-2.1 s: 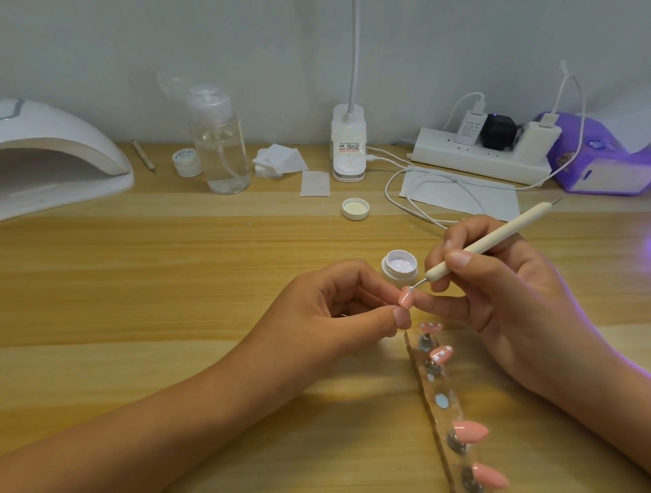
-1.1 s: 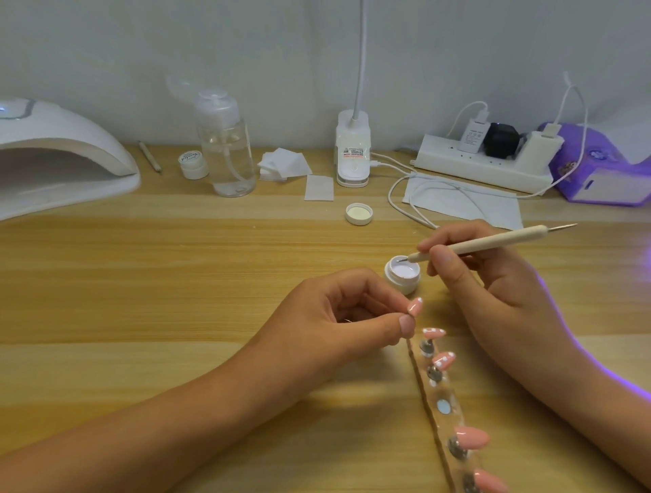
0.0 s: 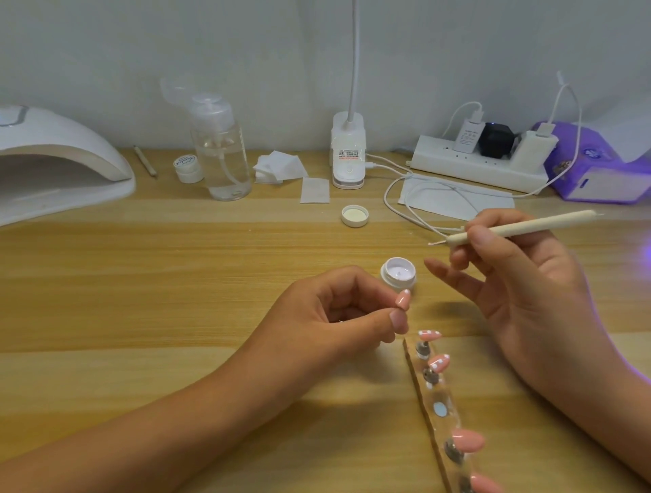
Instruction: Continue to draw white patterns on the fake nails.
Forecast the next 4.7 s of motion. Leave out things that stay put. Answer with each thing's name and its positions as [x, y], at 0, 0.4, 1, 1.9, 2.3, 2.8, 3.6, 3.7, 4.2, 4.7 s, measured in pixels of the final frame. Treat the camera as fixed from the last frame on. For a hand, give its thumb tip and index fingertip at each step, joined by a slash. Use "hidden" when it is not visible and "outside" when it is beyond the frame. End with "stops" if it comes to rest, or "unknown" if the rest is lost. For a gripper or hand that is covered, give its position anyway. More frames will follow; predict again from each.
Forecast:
cream dotting tool: [517, 229] [489, 249] [488, 249] [487, 252] [488, 252] [504, 239] [466, 242] [464, 243] [519, 225] [503, 266]
right hand: [470, 231]/[469, 233] [433, 286]/[449, 275] [444, 275]/[449, 273] [446, 280]/[448, 278] [440, 282]/[450, 276] [440, 251]/[433, 243] [423, 262]/[406, 264] [423, 263]/[406, 265] [476, 231]/[476, 230] [437, 280]/[456, 289]

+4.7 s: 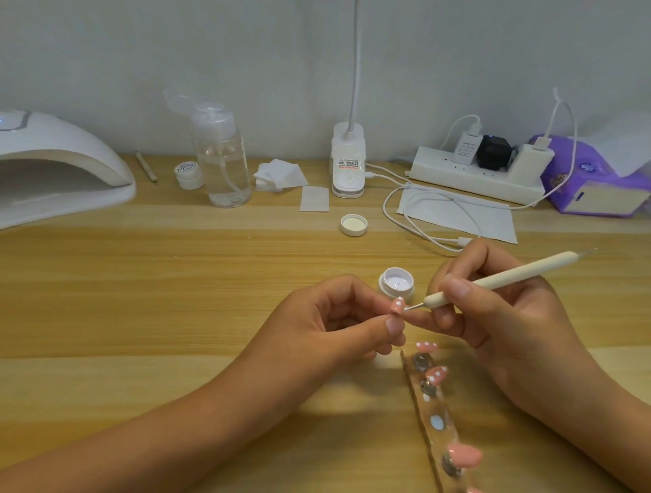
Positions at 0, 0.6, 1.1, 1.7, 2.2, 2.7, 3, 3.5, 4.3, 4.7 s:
cream dotting tool: [500, 280] [499, 283] [498, 284] [497, 284] [495, 285] [495, 284] [501, 290] [527, 253] [512, 253] [508, 227]
small pink fake nail on metal stand: [398, 306] [400, 311] [401, 311] [401, 312] [401, 313] [402, 313] [399, 312] [402, 306] [452, 412] [450, 413]
left hand: [406, 329]/[410, 318] [407, 333]/[409, 326] [407, 335]/[412, 325] [407, 336]/[410, 326] [407, 336]/[411, 328] [409, 336]/[410, 328] [405, 334]/[410, 328] [412, 332]/[405, 322] [455, 429]/[445, 415] [462, 459]/[469, 458]
right hand: [435, 293]/[454, 302] [440, 300]/[452, 302] [439, 296]/[452, 300] [441, 298]/[452, 304] [452, 293]/[448, 301] [445, 297]/[448, 303] [456, 303]/[460, 307] [476, 243]/[485, 261] [462, 245]/[466, 245] [462, 241]/[454, 230]

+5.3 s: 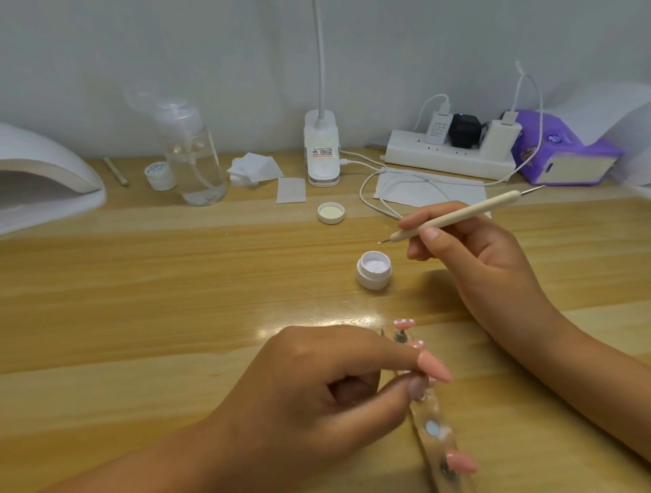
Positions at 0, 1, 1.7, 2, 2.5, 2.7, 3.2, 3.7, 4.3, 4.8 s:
cream dotting tool: [458, 215] [451, 215] [443, 221] [427, 230] [461, 209] [482, 216] [464, 237] [460, 240] stops
wide pink fake nail on metal stand: [433, 367] [447, 422] stops
long pink fake nail on metal stand: [459, 464] hidden [358, 265] [362, 268] [376, 283] [377, 285] [380, 290] stops
right hand: [420, 229]/[399, 226] [415, 230]/[398, 231] [406, 233]/[397, 234] [390, 247]/[385, 251] [422, 217]/[417, 216] [436, 216]/[443, 221] [428, 254]/[432, 258] [417, 258]/[429, 262] [410, 266]/[428, 261] [417, 255]/[425, 260]

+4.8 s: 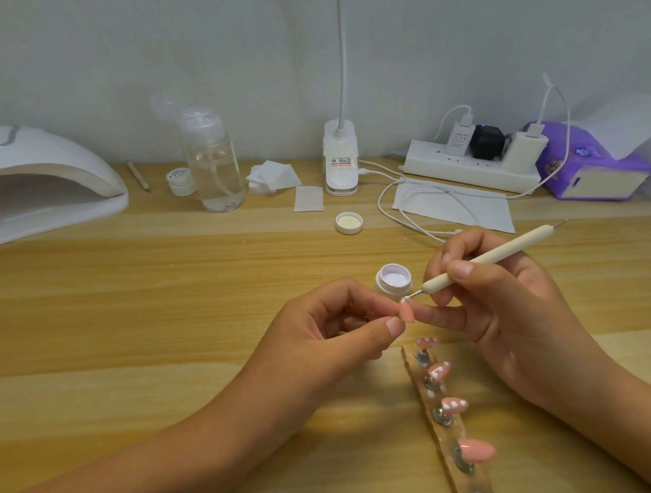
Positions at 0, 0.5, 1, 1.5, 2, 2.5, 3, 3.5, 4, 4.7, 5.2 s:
cream dotting tool: [488, 258] [495, 253] [476, 241] [450, 246] [496, 227] [497, 255] [494, 264] stops
right hand: [444, 271]/[453, 277] [453, 274]/[463, 267] [423, 258]/[411, 248] [406, 262]/[399, 267] [458, 238]/[454, 231] [446, 258]/[458, 270] [448, 276]/[456, 281] [445, 281]/[453, 285] stops

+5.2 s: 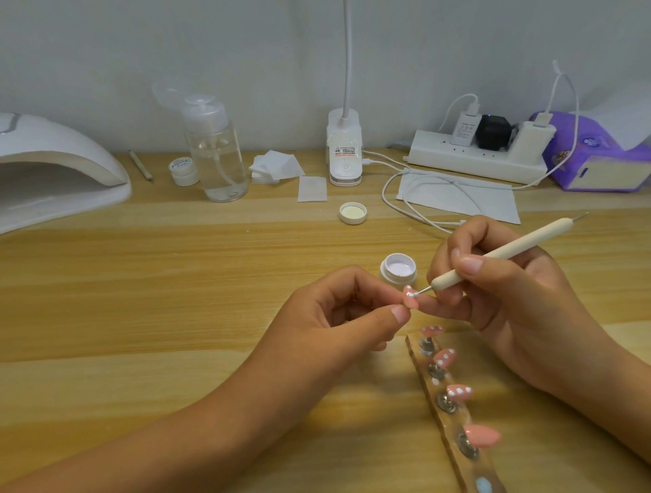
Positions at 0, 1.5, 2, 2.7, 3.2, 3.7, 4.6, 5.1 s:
cream dotting tool: [501, 254] [462, 232] [497, 222] [512, 253] [507, 260] [504, 263] [505, 263] [506, 270]
right hand: [456, 270]/[460, 273] [419, 253]/[406, 251] [448, 233]/[433, 229] [463, 270]/[465, 272] [457, 280]/[458, 278] [456, 282]/[457, 280] [457, 283]/[459, 279] [458, 289]/[464, 289]

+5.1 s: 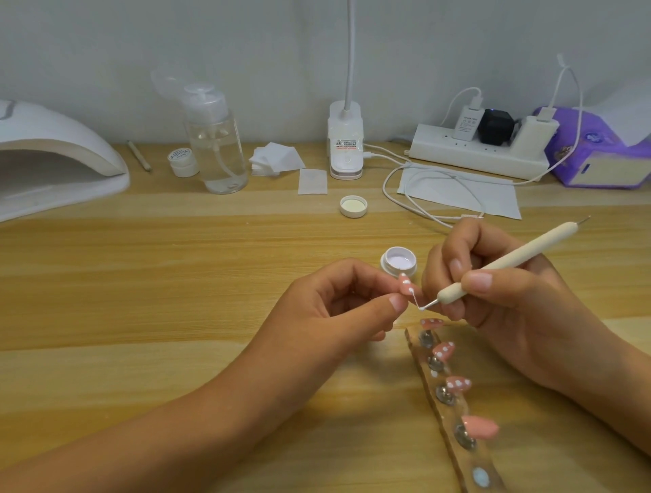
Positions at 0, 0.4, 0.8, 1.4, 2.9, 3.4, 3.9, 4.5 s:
cream dotting tool: [508, 262] [508, 244] [508, 244] [504, 249] [504, 237] [518, 226] [515, 222] [494, 229]
wide pink fake nail on metal stand: [478, 428] [478, 428] [478, 428] [478, 428] [478, 428] [478, 428] [478, 428] [498, 459]
long pink fake nail on metal stand: [406, 286] [412, 291] [415, 296] [419, 301] [421, 297] [456, 386] [497, 486] [497, 486]
left hand: [409, 304]/[421, 300] [413, 311]/[423, 304] [419, 315]/[422, 310] [422, 319]/[428, 314] [420, 318]/[426, 305] unknown
right hand: [459, 281]/[465, 281] [469, 258]/[469, 263] [464, 258]/[464, 262] [464, 265]/[464, 269] [459, 247]/[462, 251] [471, 222]/[477, 228] [462, 217]/[466, 216] [436, 234]/[428, 233]

